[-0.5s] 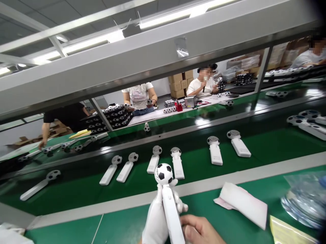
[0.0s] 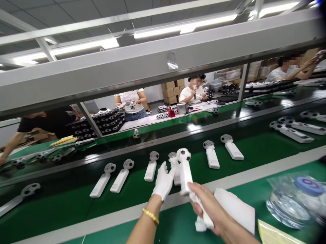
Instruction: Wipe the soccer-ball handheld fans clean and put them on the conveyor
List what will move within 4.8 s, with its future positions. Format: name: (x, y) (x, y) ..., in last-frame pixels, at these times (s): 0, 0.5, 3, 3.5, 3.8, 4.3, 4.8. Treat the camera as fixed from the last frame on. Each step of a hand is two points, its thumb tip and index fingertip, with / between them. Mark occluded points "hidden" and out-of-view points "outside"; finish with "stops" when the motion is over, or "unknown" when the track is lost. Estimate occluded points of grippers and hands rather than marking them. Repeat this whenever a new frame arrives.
white soccer-ball handheld fan: (185, 172) (194, 159) (194, 153) stops
white soccer-ball handheld fan: (175, 168) (173, 176) hidden (178, 163) (182, 163) (192, 163) (192, 163)
white soccer-ball handheld fan: (151, 167) (151, 167) (169, 171) (143, 211) (140, 223) (131, 236) outside
small white wiping cloth: (202, 216) (196, 182) hidden (183, 181) (185, 185) (189, 195) (201, 197)
left hand: (175, 171)/(173, 168) (176, 176)/(177, 171) (176, 176)/(174, 166) (155, 209)/(152, 197) (151, 216)/(152, 205) (140, 220)/(149, 215) (157, 232)/(165, 228)
right hand: (189, 183)/(186, 192) (191, 165)/(192, 169) unknown

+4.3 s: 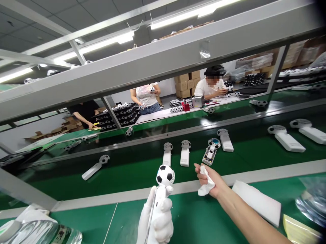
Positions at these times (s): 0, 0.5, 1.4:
white soccer-ball handheld fan: (160, 202) (172, 214) (191, 238)
small white wiping cloth: (206, 182) (218, 185) (243, 191)
left hand: (164, 193)/(172, 191) (179, 205)/(185, 203) (186, 213)/(201, 241)
right hand: (199, 165)/(196, 166) (167, 175)/(159, 169) (252, 204)/(240, 182)

